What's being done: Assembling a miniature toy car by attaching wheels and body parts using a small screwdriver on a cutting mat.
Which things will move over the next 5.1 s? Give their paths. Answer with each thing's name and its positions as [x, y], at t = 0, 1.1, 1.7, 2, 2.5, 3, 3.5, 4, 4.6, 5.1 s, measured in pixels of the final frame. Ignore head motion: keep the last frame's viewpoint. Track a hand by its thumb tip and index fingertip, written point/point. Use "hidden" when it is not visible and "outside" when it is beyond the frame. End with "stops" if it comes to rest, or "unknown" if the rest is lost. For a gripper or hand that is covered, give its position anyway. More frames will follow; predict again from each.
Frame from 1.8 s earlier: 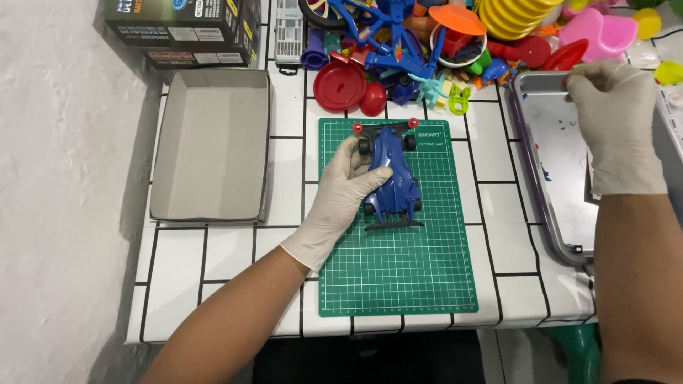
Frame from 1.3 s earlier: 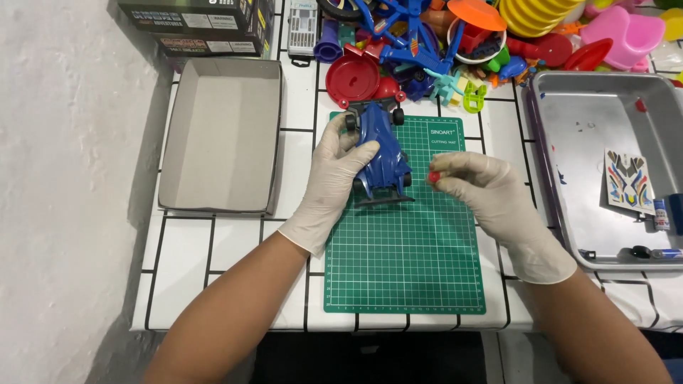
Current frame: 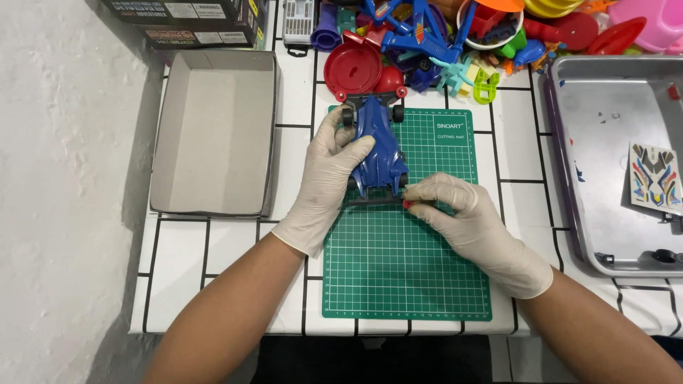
blue toy car: [376, 149] [385, 150] [389, 155] [388, 155] [388, 153] [387, 154] [387, 154] [385, 153] [387, 154] [391, 156]
small red roller: [408, 203] [422, 203] stops
tiny metal screw: hidden hidden hidden hidden hidden hidden hidden hidden [442, 181] [431, 200]
left hand: [375, 138]/[357, 106] [378, 141]/[366, 109] [383, 146]/[369, 112] [382, 145]/[370, 111] [383, 144]/[368, 111] [384, 141]/[365, 110] [385, 141]/[367, 111] [385, 140]/[366, 109] [386, 142]/[364, 112] [393, 141]/[370, 114]
right hand: [409, 210]/[404, 193] [630, 118]/[621, 116] [605, 122]/[602, 118] [606, 116]/[603, 120] [481, 176]/[475, 171] [455, 192]/[453, 177] [440, 192]/[438, 181] [438, 191]/[435, 181] [439, 187]/[440, 181] [430, 203]/[435, 196]

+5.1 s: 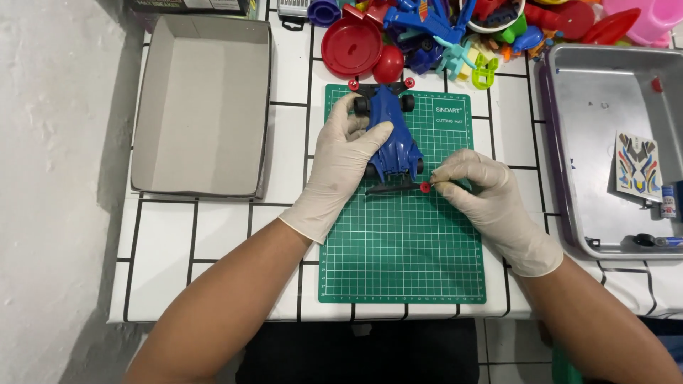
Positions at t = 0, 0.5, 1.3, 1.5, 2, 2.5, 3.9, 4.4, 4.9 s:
right hand: [428, 186]/[434, 179] [425, 188]/[428, 180] [419, 189]/[427, 184] [419, 193]/[431, 188] [422, 200]/[435, 197] [429, 192]/[439, 192] [423, 195]/[427, 191] [423, 198]/[427, 192] [428, 194]/[428, 189]

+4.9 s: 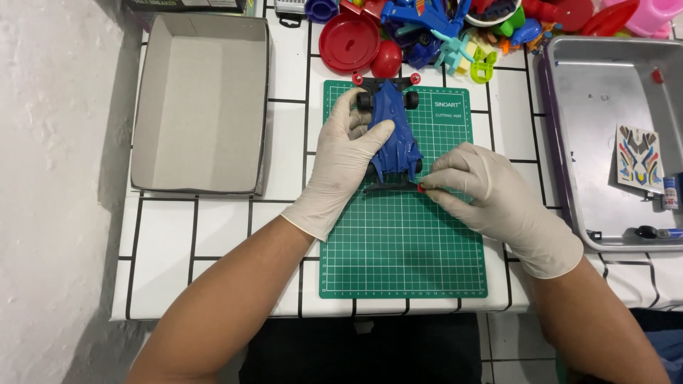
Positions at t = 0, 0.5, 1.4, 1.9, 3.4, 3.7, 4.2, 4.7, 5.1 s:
blue toy car: [392, 133] [391, 134] [391, 129] [398, 125] [387, 108] stops
small red roller: [420, 188] [419, 189] [427, 178] [435, 174] [452, 124] [450, 122] [448, 129] stops
tiny metal screw: [422, 186] [424, 182] [429, 176] [437, 171] hidden hidden hidden hidden hidden
right hand: [428, 190]/[428, 184] [422, 192]/[426, 185] [577, 120]/[567, 113] [569, 119]/[574, 121] [404, 179]/[411, 163] [406, 177]/[411, 162] [397, 187]/[410, 168] [400, 187]/[413, 175] [404, 185]/[421, 175]

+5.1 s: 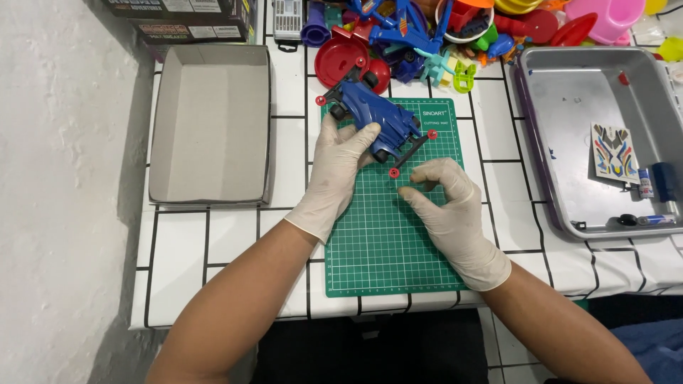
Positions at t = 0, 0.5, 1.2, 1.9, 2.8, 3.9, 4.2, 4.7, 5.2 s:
blue toy car: [377, 115] [385, 125] [387, 126] [390, 130] [391, 127] [398, 126] stops
small red roller: [432, 134] [437, 151] [438, 157] [438, 161] hidden hidden hidden hidden hidden
left hand: [381, 123]/[354, 103] [380, 128]/[367, 104] [382, 130]/[370, 103] [388, 132]/[372, 107] [400, 145]/[353, 101] [405, 161]/[384, 119] [407, 163]/[386, 120] [411, 160]/[391, 121] [411, 162]/[392, 122]
right hand: [397, 187]/[411, 177] [593, 89]/[589, 79] [569, 101]/[563, 94] [537, 97]/[543, 90] [411, 180]/[412, 174] [402, 175]/[400, 168] stops

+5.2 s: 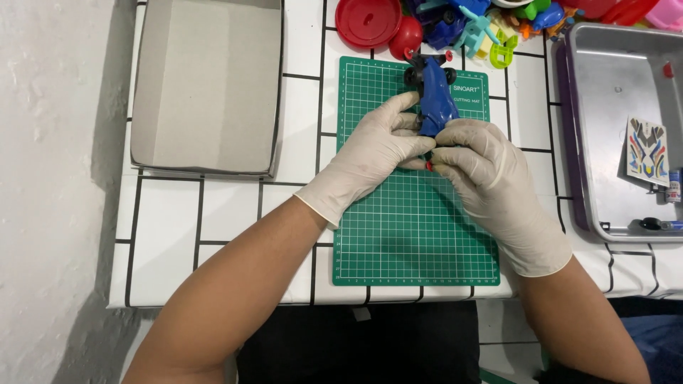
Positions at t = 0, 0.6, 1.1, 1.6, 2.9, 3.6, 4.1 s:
blue toy car: [437, 102] [436, 103] [437, 103] [437, 103] [435, 102] [446, 115] [442, 124]
small red roller: [429, 165] [430, 166] [428, 167] [430, 167] [426, 165] [423, 170] [414, 171]
left hand: [447, 147]/[423, 96] [445, 146]/[422, 97] [444, 147]/[422, 95] [443, 147]/[424, 95] [442, 148]/[420, 96] [436, 151]/[426, 96] [431, 156]/[421, 99]
right hand: [429, 163]/[432, 156] [432, 163]/[431, 154] [434, 169]/[431, 158] [436, 169]/[431, 153] [434, 167]/[433, 164] [474, 149]/[485, 121] [503, 214]/[510, 200]

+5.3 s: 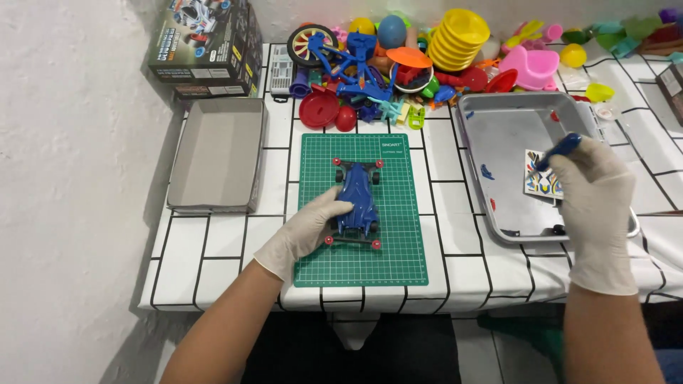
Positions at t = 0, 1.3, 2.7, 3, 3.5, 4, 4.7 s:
small red roller: [329, 240] [339, 244] [343, 244] [344, 245] stops
small blue screwdriver: [559, 151] [405, 160] [406, 157] [422, 154] [427, 239] [418, 244] [417, 248]
left hand: [355, 203]/[363, 192] [374, 212]/[353, 193] [372, 215]/[364, 198] stops
right hand: [552, 160]/[558, 140] [406, 163]/[414, 136] [401, 161]/[413, 134] [416, 155]/[432, 129] [424, 243]/[437, 215] [414, 247]/[422, 225] [411, 251]/[419, 229]

